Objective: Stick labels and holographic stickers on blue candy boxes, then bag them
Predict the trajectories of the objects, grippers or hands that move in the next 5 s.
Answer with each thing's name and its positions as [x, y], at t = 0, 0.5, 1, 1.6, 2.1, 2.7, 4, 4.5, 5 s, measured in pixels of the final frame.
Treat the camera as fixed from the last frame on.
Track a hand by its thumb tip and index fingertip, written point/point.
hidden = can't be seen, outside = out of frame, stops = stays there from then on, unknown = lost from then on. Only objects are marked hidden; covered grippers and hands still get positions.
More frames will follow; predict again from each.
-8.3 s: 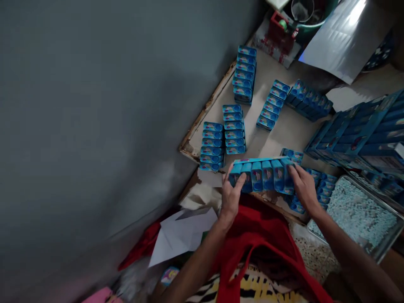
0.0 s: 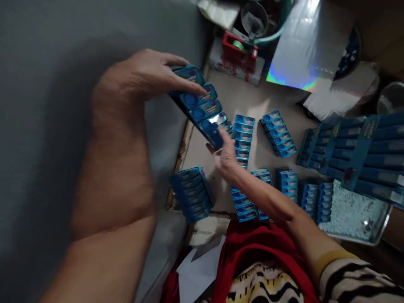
stack of blue candy boxes: [202, 105] [204, 120] [206, 133] stops
stack of blue candy boxes: [244, 203] [244, 203] [244, 203] [244, 203] [244, 203] [243, 192] [225, 199] stops
stack of blue candy boxes: [263, 189] [263, 189] [263, 189] [263, 189] [263, 189] [264, 188] [257, 203] stops
stack of blue candy boxes: [288, 187] [288, 187] [288, 187] [287, 194] [289, 191] [289, 191] [295, 202] [282, 211] [282, 207]
stack of blue candy boxes: [309, 200] [309, 200] [309, 200] [309, 200] [309, 200] [309, 200] [309, 200] [308, 202] [301, 205]

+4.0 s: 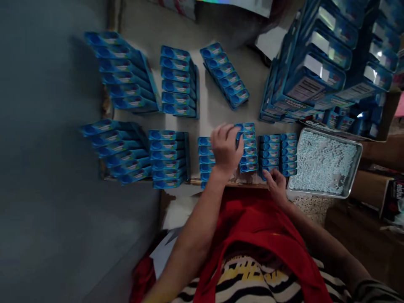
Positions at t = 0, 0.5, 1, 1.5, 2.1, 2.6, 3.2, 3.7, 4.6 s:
stack of blue candy boxes: [246, 147] [240, 166] [236, 159] [236, 159] [236, 159] [236, 159] hidden hidden hidden
stack of blue candy boxes: [270, 155] [267, 157] [261, 160] stops
holographic sticker sheet: [240, 6] [240, 6] [240, 6] [240, 6] [240, 6] [234, 82] [227, 167] [226, 166] [217, 153]
left hand: [240, 142]/[238, 131] [247, 148]/[249, 143] [267, 146]/[263, 140] [292, 146]/[290, 136] [249, 91]/[244, 94] unknown
right hand: [264, 169]/[268, 177] [277, 172]/[276, 169] [271, 174]/[266, 175] [290, 167]/[288, 163] [297, 177]/[299, 174] [250, 157]/[245, 157] [238, 162]/[241, 159] [240, 160]/[246, 159] [194, 106]/[202, 105]

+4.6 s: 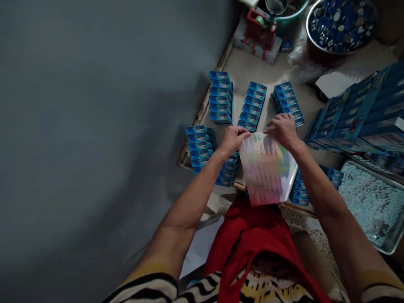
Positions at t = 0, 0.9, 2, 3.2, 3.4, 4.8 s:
holographic sticker sheet: [268, 167] [261, 168] [264, 155] stops
small holographic sticker strip: hidden hidden [336, 184] [325, 171] [324, 171] [333, 173]
left hand: [249, 135]/[250, 136] [245, 134]/[247, 136] [333, 177]/[321, 178] [321, 169]/[319, 171] [321, 169]/[319, 171] [320, 175]/[316, 176]
right hand: [262, 129]/[266, 128] [253, 145]/[248, 143] [345, 186]/[340, 189] [331, 171]/[329, 174] [330, 171]/[331, 174] [331, 179]/[335, 176]

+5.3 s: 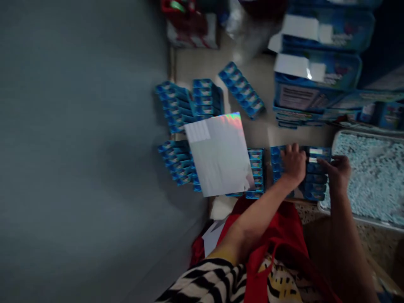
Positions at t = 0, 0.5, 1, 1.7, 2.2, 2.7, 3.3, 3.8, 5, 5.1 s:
holographic sticker sheet: [220, 154] [222, 155] [214, 164] [228, 165] [229, 161] [222, 148] [213, 140] stops
small holographic sticker strip: hidden hidden hidden hidden hidden [214, 146] [299, 199] [309, 172] [315, 172] [315, 172]
left hand: [303, 155]/[302, 157] [208, 123]/[198, 115] [192, 127]/[196, 127] [197, 134]/[201, 136] [195, 130]/[200, 132] [186, 124]/[188, 118] [295, 191]/[293, 184] [302, 169]/[303, 170] [305, 171]/[307, 169] [311, 178]/[312, 177]
right hand: [319, 158]/[332, 157] [301, 162]/[307, 156] [208, 127]/[203, 123] [208, 128]/[210, 131] [208, 139]/[199, 129] [214, 149]/[218, 151] [304, 203]/[306, 205] [319, 170]/[317, 173] [336, 170]/[337, 178] [334, 174]/[333, 181]

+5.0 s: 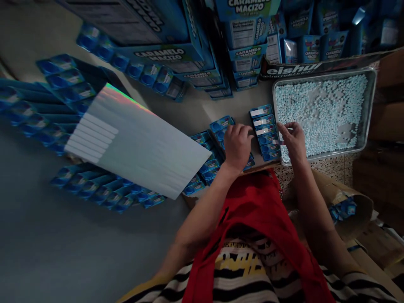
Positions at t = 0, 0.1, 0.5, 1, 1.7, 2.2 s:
small holographic sticker strip: hidden [271, 146] [263, 146] [262, 142] [263, 140] hidden
left hand: [253, 134]/[255, 131] [260, 139]/[262, 137] [261, 144]/[259, 150] [256, 140]/[255, 145] [254, 141]/[254, 145] [222, 139]/[226, 134]
right hand: [277, 121]/[284, 129] [274, 125]/[280, 133] [268, 140]/[279, 135] [270, 139]/[273, 133] [268, 135]/[277, 131] [253, 156]/[246, 142]

